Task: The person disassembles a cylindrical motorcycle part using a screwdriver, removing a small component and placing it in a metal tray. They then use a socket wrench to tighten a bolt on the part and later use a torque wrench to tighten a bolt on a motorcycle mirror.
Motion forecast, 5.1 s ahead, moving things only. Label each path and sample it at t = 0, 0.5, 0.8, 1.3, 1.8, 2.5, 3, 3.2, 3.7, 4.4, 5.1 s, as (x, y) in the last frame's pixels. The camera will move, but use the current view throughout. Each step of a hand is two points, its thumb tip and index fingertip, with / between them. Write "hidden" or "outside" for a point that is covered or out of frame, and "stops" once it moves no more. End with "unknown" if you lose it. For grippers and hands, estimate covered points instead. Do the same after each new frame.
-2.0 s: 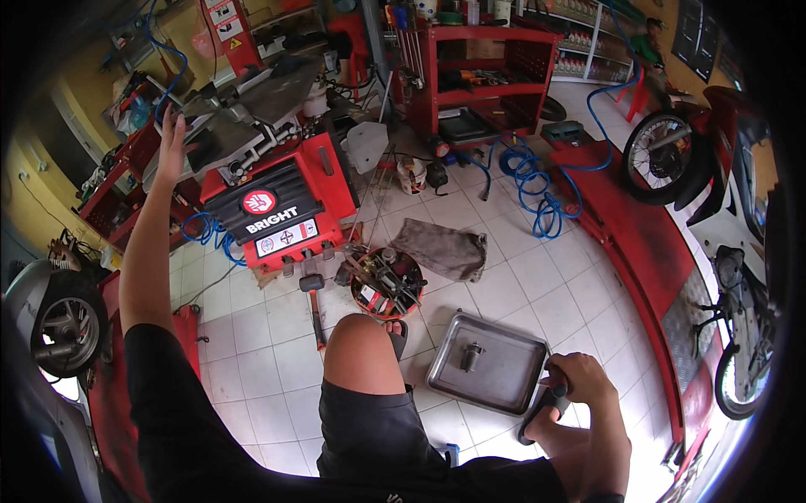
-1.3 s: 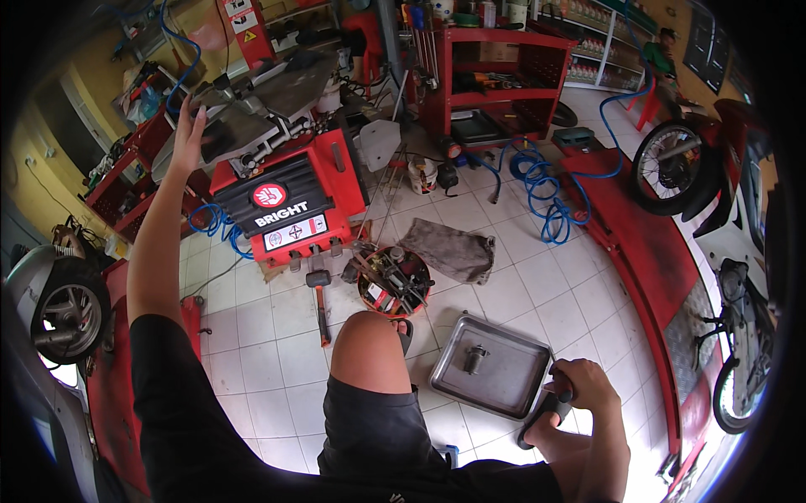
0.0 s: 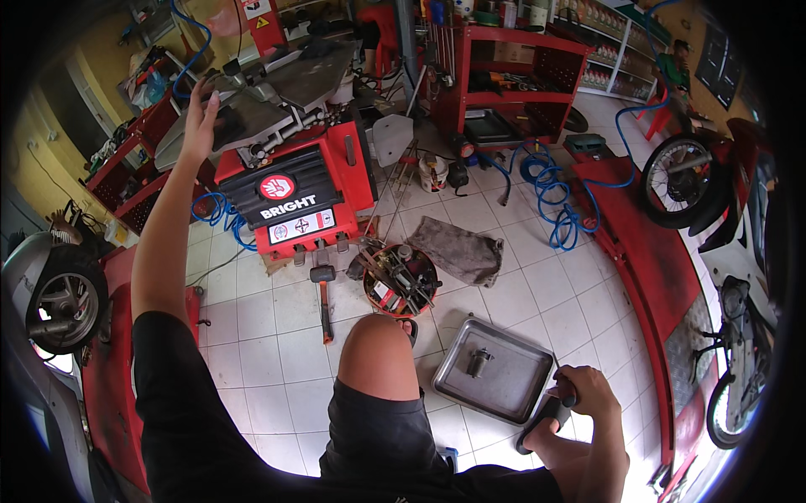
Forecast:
left hand: (214, 93)/(205, 80) (211, 89)/(203, 77) (192, 93)/(186, 85) (200, 82)/(193, 78) (202, 84)/(193, 81) (198, 87)/(190, 80) (198, 84)/(190, 80) (190, 78)/(184, 73) (194, 88)/(187, 81) (206, 82)/(201, 69) (226, 83)/(221, 69)
right hand: (566, 395)/(563, 381) (566, 394)/(563, 381) (564, 393)/(562, 381) (549, 390)/(561, 379) (550, 384)/(558, 372) (549, 384)/(559, 372) (553, 384)/(559, 370) (555, 384)/(559, 371) (551, 384)/(560, 369) stops

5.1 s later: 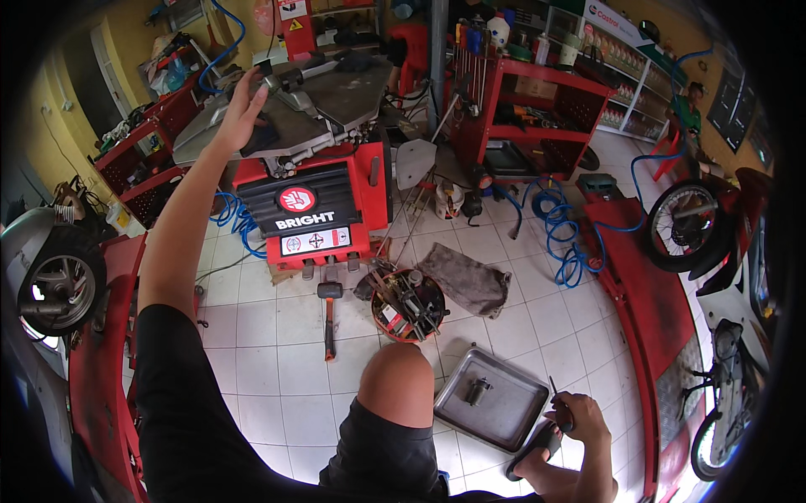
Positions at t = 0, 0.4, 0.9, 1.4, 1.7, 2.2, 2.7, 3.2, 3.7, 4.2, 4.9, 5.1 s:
long red-handled screwdriver: (559, 404) (559, 404) (557, 403) (557, 403) (558, 405) (557, 401) (560, 398) (561, 397) (560, 395) (567, 372) (578, 374) (579, 377)
left hand: (265, 86)/(258, 69) (264, 88)/(257, 70) (263, 87)/(256, 70) (260, 87)/(252, 70) (259, 92)/(245, 74) (269, 114)/(234, 95) (262, 116)/(237, 93) (260, 113)/(237, 83) (284, 82)/(262, 51) (507, 384)/(515, 348) (507, 415)/(518, 389) (506, 413)/(525, 385)
right hand: (548, 416)/(558, 403) (548, 417)/(558, 403) (547, 416)/(557, 403) (547, 416)/(557, 402) (549, 419)/(558, 407) (546, 418)/(554, 404) (551, 417)/(557, 403) (550, 417)/(558, 404) (549, 414)/(558, 401) (554, 380)/(562, 374) (563, 389)/(573, 375) (567, 389)/(572, 376)

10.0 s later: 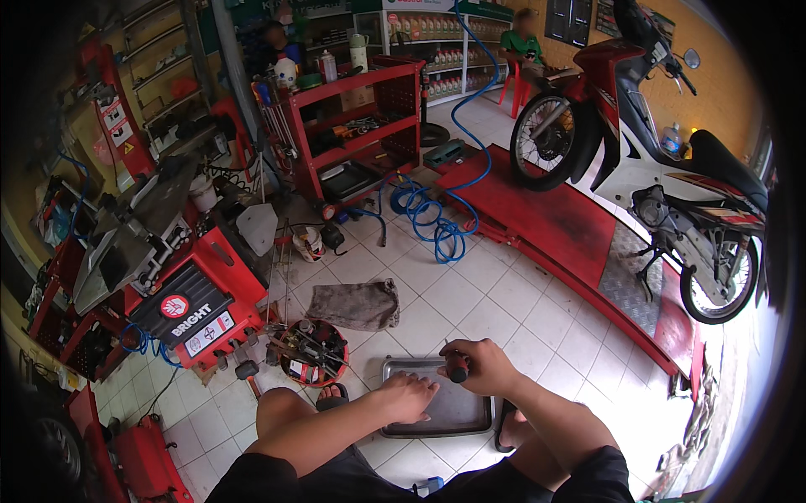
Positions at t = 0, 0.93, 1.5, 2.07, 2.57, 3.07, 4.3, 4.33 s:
long red-handled screwdriver: (452, 356) (451, 353) (451, 351) (444, 352) (438, 335) (461, 314) (554, 269) (555, 271)
right hand: (458, 373)/(447, 356) (444, 373)/(447, 354) (444, 374)/(445, 354) (437, 375)/(440, 353) (451, 330)/(433, 337) (460, 309)/(454, 321) (519, 280)/(527, 297) (520, 281)/(528, 297)

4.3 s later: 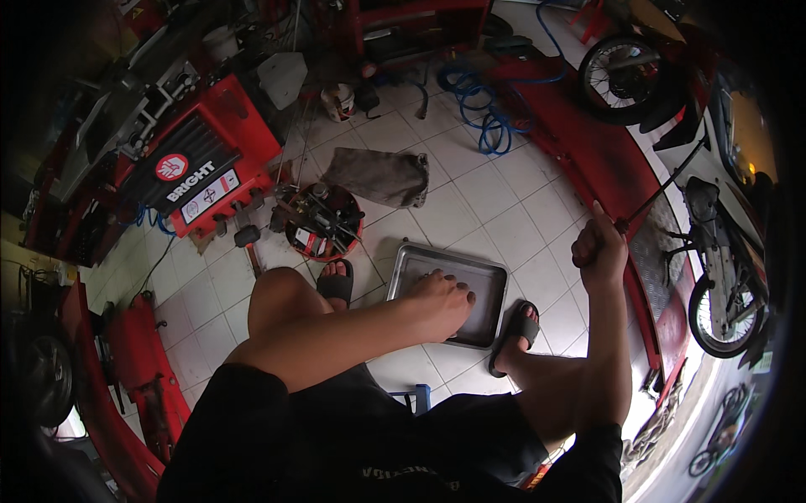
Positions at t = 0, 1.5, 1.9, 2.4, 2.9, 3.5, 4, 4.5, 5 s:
long red-handled screwdriver: (633, 214) (582, 205) (580, 201) (581, 203) (595, 228) (593, 230) (592, 228) (611, 244) (595, 231)
left hand: (444, 330)/(456, 297) (445, 334)/(455, 306) (444, 335)/(456, 305) (439, 335)/(453, 303) (366, 312)/(362, 295) (386, 316)/(381, 300) (367, 295)/(362, 281) (338, 241)/(338, 256) (328, 245)/(338, 252)
right hand: (594, 207)/(597, 228) (562, 223)/(568, 241) (565, 222)/(563, 232) (565, 225)/(561, 232) (578, 253)/(569, 254) (580, 259)/(568, 264) (581, 256)/(567, 255) (596, 264)/(581, 260) (586, 250)/(570, 247)

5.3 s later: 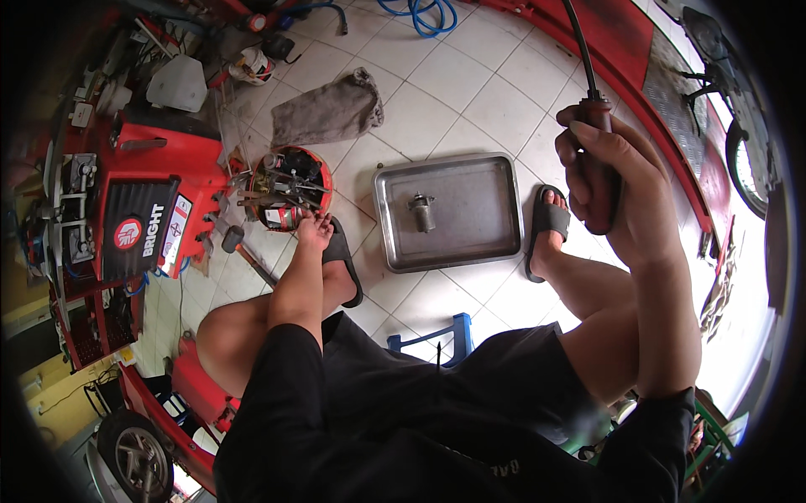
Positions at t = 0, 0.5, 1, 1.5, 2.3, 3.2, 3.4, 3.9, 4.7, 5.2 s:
long red-handled screwdriver: (591, 83) (597, 82) (578, 114) (476, 143) (496, 126) (471, 125) (472, 131) (476, 124) (460, 142) (474, 153)
flat steel tire lever: (300, 200) (280, 207) (310, 247) (272, 137) (354, 72) (315, 99) (290, 94) (331, 167) (298, 211) (301, 213)
left hand: (306, 211)/(313, 212) (291, 220)/(298, 218) (329, 270)/(338, 273) (340, 278)/(356, 272) (365, 265)/(381, 262) (361, 264)/(379, 265) (364, 266)/(381, 263) (354, 232)/(373, 239) (301, 232)/(307, 236) (313, 227)/(322, 229)
right hand: (588, 124)/(559, 129) (590, 139)/(563, 142) (563, 178)/(538, 177) (455, 224)/(433, 223) (533, 194)/(499, 214) (503, 171)/(519, 200) (509, 188)/(519, 211) (501, 159)/(521, 196) (491, 184)/(507, 206) (506, 201)/(511, 205)

